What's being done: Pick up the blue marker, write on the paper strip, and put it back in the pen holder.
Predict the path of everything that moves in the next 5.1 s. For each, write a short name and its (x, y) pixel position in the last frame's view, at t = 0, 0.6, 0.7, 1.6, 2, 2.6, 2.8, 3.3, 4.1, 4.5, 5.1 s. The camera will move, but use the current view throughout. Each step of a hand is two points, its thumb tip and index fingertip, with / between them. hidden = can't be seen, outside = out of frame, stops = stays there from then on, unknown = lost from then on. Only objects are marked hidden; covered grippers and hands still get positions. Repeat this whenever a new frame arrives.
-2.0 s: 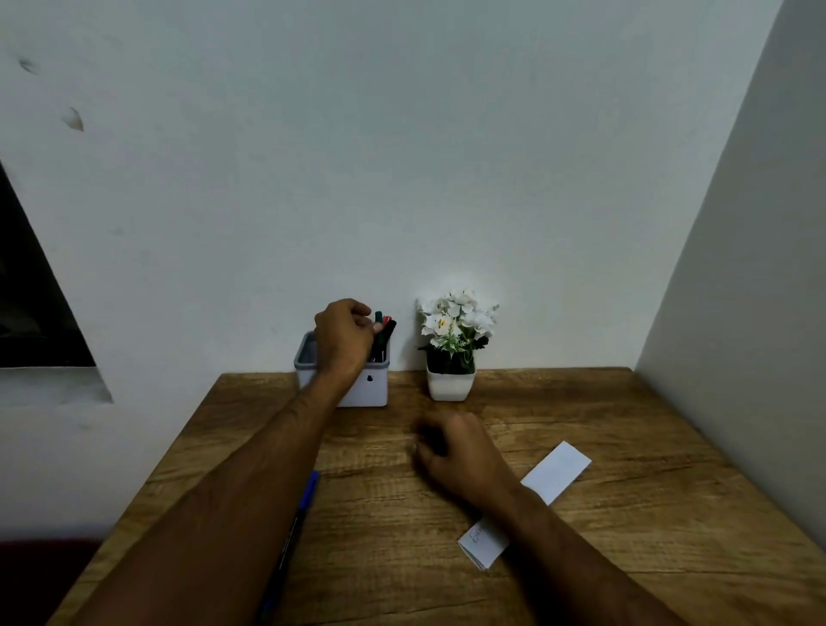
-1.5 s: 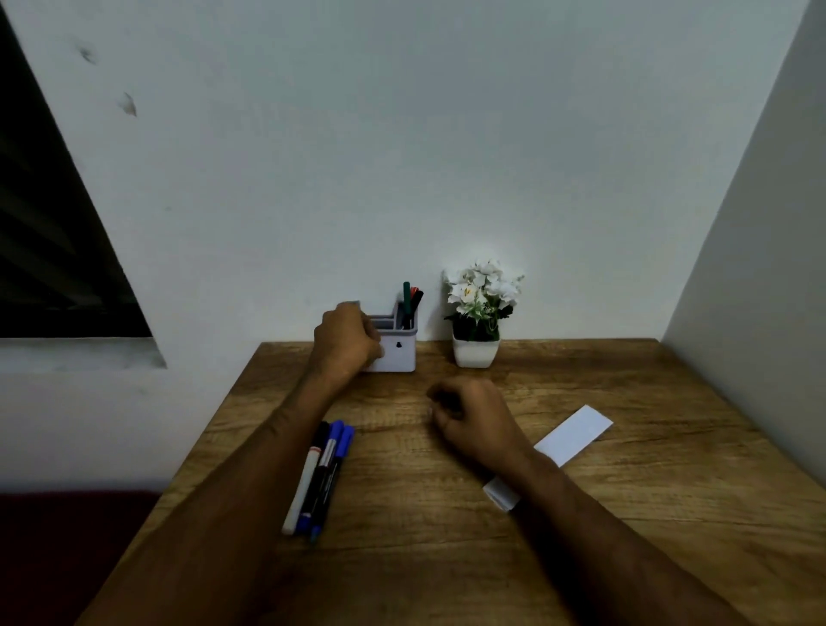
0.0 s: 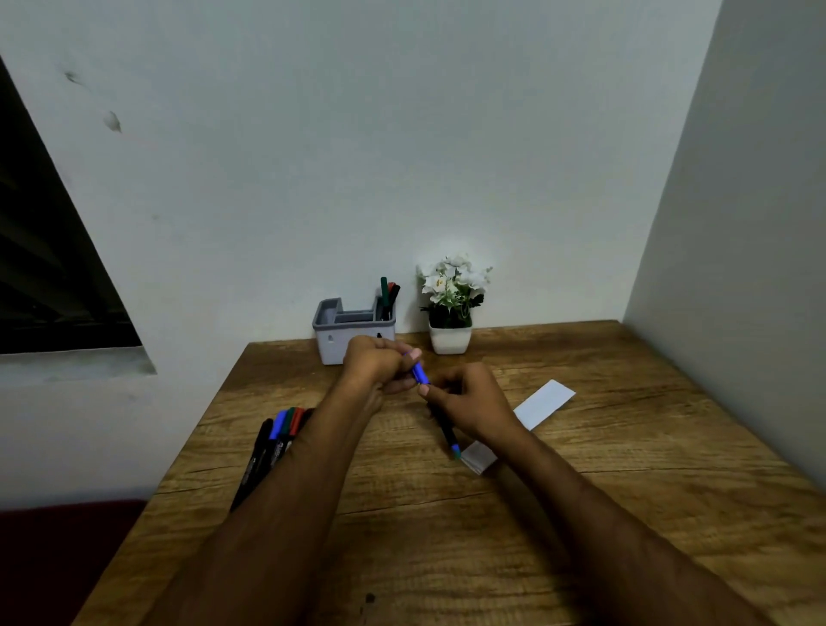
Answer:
slim black marker with blue and green end: (438, 410) (485, 403) (484, 388) (561, 339) (556, 386) (553, 388) (551, 389) (554, 389) (562, 383) (560, 384) (565, 364)
slim blue marker cap: (419, 373) (371, 351) (397, 373) (409, 394) stops
left hand: (419, 358)/(414, 356) (365, 330)/(370, 336) (406, 348)/(400, 353) (486, 415)/(492, 399) (494, 424)/(489, 390) (501, 428)/(497, 390) (500, 427)/(497, 389) (501, 429)/(497, 390) (501, 429)/(497, 392) (501, 426)/(497, 390) (494, 410)/(494, 390)
right hand: (420, 386)/(422, 396) (469, 380)/(465, 397) (478, 364)/(471, 381) (533, 358)/(531, 365) (526, 399)/(515, 395) (521, 403)/(520, 409) (519, 406)/(519, 412) (520, 404)/(519, 409) (530, 394)/(526, 401) (528, 393)/(525, 400) (527, 361)/(528, 357)

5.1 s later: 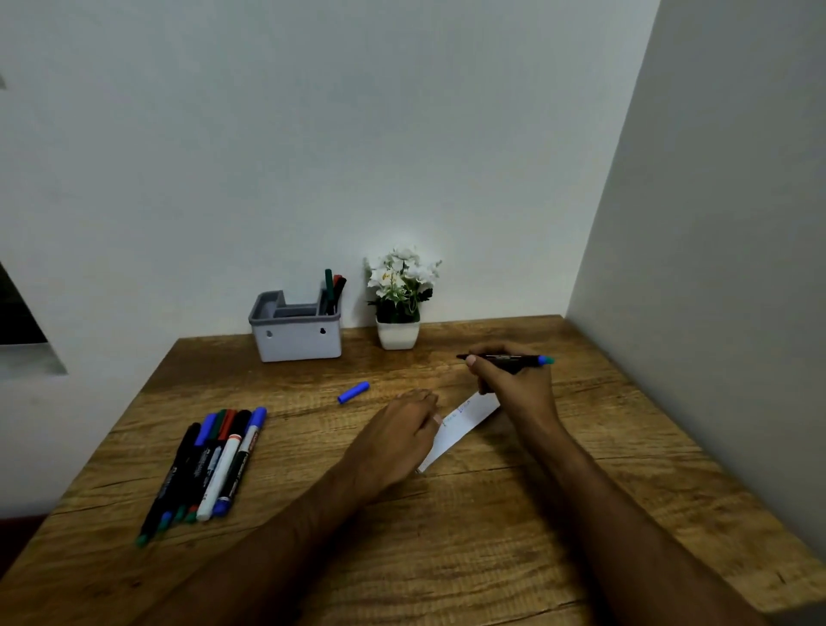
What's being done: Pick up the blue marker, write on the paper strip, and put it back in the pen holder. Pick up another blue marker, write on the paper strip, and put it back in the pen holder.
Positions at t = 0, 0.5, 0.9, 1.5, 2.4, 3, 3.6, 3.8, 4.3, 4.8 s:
slim black marker with blue and green end: (507, 360) (466, 353) (436, 351) (410, 350) (407, 353) (301, 292) (310, 303) stops
slim blue marker cap: (352, 392) (353, 373) (353, 357) (354, 333) (372, 338) (290, 254) (308, 274) stops
wide blue marker cap: (257, 417) (257, 417) (257, 417) (257, 417) (257, 417) (257, 417) (257, 417) (257, 417) (257, 417) (286, 405)
left hand: (438, 408)/(439, 386) (366, 381)/(366, 388) (354, 369)/(357, 367) (346, 333)/(343, 328) (358, 336)/(356, 332) (301, 269)/(284, 246) (312, 289)/(303, 274) (303, 290)/(295, 278) (284, 391)/(265, 376) (279, 423)/(270, 384)
right hand: (471, 358)/(472, 353) (462, 340)/(450, 342) (437, 345)/(424, 338) (414, 351)/(408, 342) (405, 349)/(399, 349) (359, 374)/(355, 358) (346, 372)/(335, 371) (347, 373)/(335, 370) (333, 388)/(323, 380) (335, 395)/(325, 384)

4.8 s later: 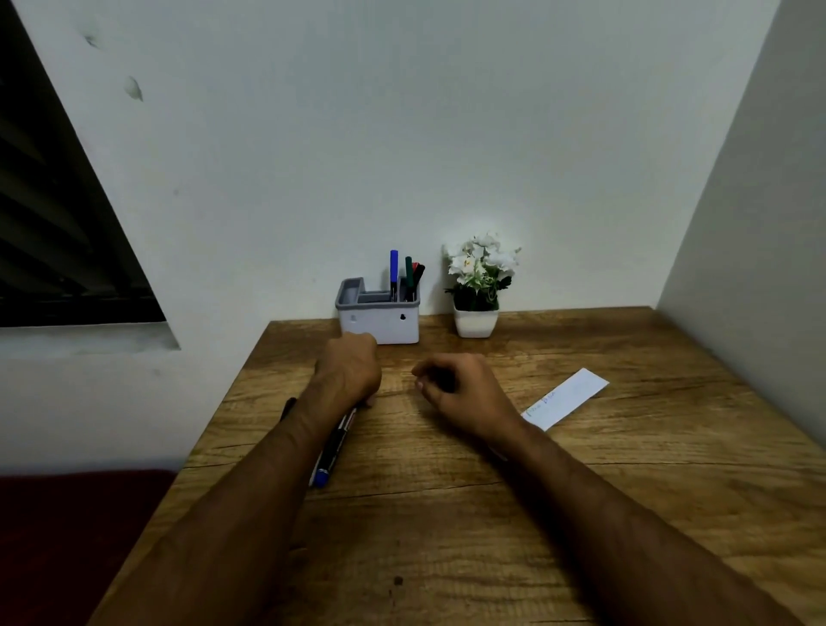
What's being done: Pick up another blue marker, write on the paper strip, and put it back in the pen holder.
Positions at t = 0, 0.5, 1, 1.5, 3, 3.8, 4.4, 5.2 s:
thick black marker with blue end: (336, 441) (408, 416) (498, 384) (547, 392) (610, 350) (597, 358) stops
wide blue marker cap: (374, 386) (402, 376) (461, 342) (443, 336) (458, 378) stops
left hand: (366, 403)/(357, 366) (403, 365)/(409, 358) (460, 329)/(464, 329) (451, 320)/(445, 319) (536, 421)/(538, 383) (519, 434)/(528, 390) (513, 430)/(525, 390) (514, 429)/(525, 390)
right hand: (421, 379)/(411, 368) (418, 376)/(418, 385) (457, 361)/(458, 366) (507, 364)/(498, 384) (564, 366)/(562, 367) (553, 378)/(553, 378) stops

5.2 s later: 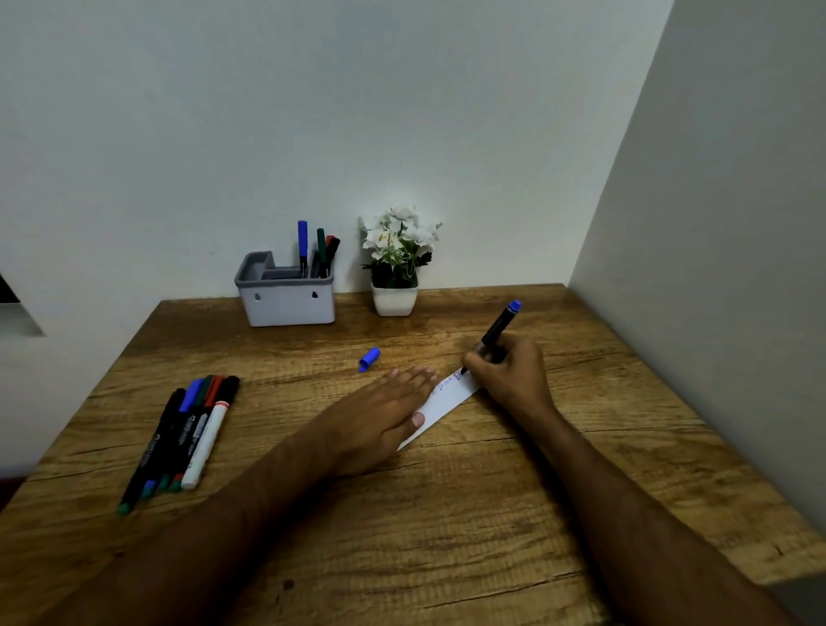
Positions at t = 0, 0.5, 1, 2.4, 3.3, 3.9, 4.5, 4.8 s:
thick black marker with blue end: (492, 336) (497, 332) (502, 334) (491, 321) (435, 323) (382, 306) (258, 225) (271, 227)
wide blue marker cap: (369, 359) (369, 359) (369, 359) hidden (400, 302) (362, 280) (239, 182) (258, 189)
left hand: (425, 409)/(438, 369) (423, 411)/(438, 371) (422, 412)/(436, 372) (372, 337)/(382, 337) (400, 298)/(392, 295) (379, 298)/(360, 276) (258, 205)/(235, 170) (272, 210)/(255, 180)
right hand: (468, 354)/(469, 356) (474, 351)/(474, 354) (474, 349)/(477, 355) (489, 317)/(479, 307) (435, 324)/(428, 319) (391, 315)/(392, 315) (337, 316)/(335, 298) (336, 308)/(331, 291)

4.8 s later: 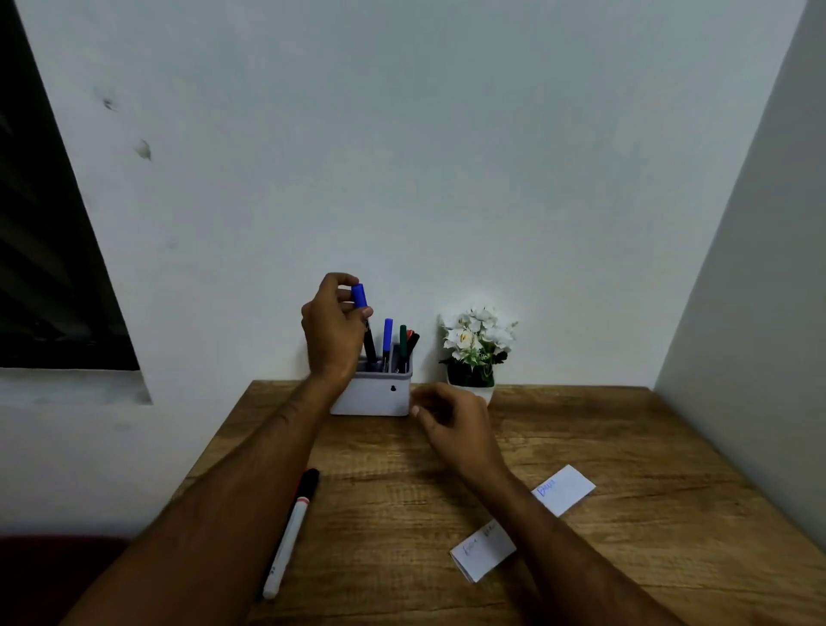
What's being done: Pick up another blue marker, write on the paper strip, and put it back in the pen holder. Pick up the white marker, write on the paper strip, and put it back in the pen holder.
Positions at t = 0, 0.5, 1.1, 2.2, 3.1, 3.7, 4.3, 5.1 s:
thick black marker with blue end: (365, 328) (379, 362) stops
wide blue marker cap: (359, 296) (379, 341) stops
white marker: (290, 536) (290, 536) (290, 536) (351, 524) (471, 474) (523, 515) (577, 456) (606, 482)
black marker cap: (308, 484) (308, 484) (308, 484) (369, 449) (451, 425) hidden hidden (425, 470)
white paper strip: (525, 519) (525, 519) (525, 519) (525, 519) (525, 519) (525, 519) (525, 519) (523, 501)
left hand: (367, 312)/(356, 286) (373, 354)/(371, 323) (329, 425)/(324, 413) (373, 447)/(368, 440) (444, 430)/(457, 418) (440, 453)/(417, 450) (478, 472)/(487, 456) (508, 499)/(530, 474)
right hand: (417, 407)/(413, 390) (421, 415)/(415, 398) (413, 435)/(409, 420) (413, 456)/(410, 445) (463, 437)/(453, 467) (485, 464)/(482, 474) (539, 449)/(535, 414) (555, 475)/(554, 459)

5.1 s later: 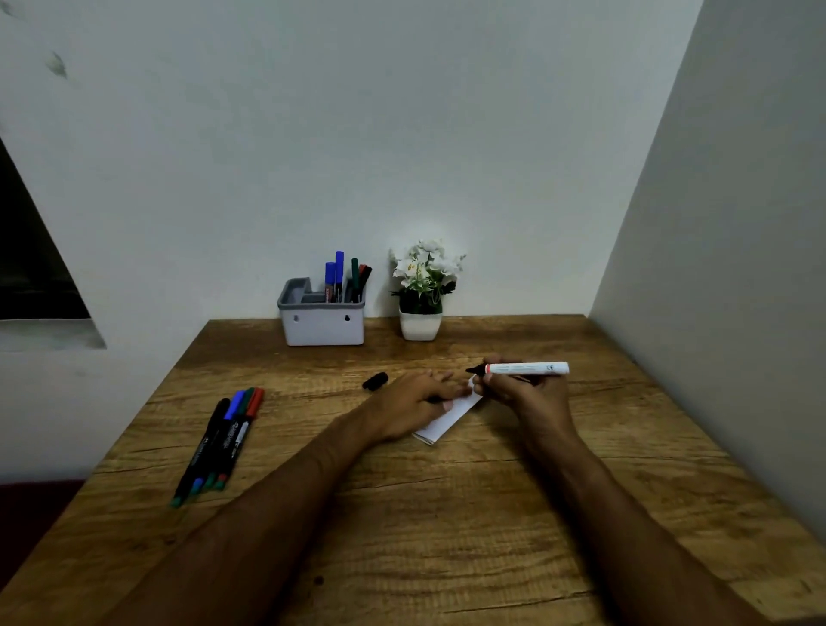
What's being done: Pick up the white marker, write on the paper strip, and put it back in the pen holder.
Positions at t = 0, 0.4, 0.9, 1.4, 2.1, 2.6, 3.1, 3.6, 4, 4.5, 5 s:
white marker: (520, 369) (493, 395) (484, 404) (482, 409) (480, 412) (483, 409) (485, 404) (492, 401) (507, 378) (485, 361) (463, 360)
black marker cap: (374, 381) (374, 381) (374, 381) (374, 381) (374, 381) (374, 381) (374, 381) (374, 381) (374, 381) (379, 367) (384, 353)
left hand: (450, 404)/(470, 384) (448, 406)/(460, 383) (446, 402)/(457, 383) (445, 407)/(464, 389) (443, 406)/(464, 391) (443, 406)/(466, 388) (444, 406)/(464, 388) (447, 406)/(464, 383) (445, 396)/(456, 371) (385, 380)/(389, 383) (390, 336)/(386, 333)
right hand: (487, 377)/(487, 366) (461, 403)/(463, 399) (453, 415)/(449, 417) (450, 421)/(447, 424) (448, 424)/(449, 427) (451, 420)/(451, 421) (456, 414)/(455, 415) (459, 409)/(459, 411) (477, 377)/(480, 374) (471, 360)/(475, 351) (463, 366)/(465, 357)

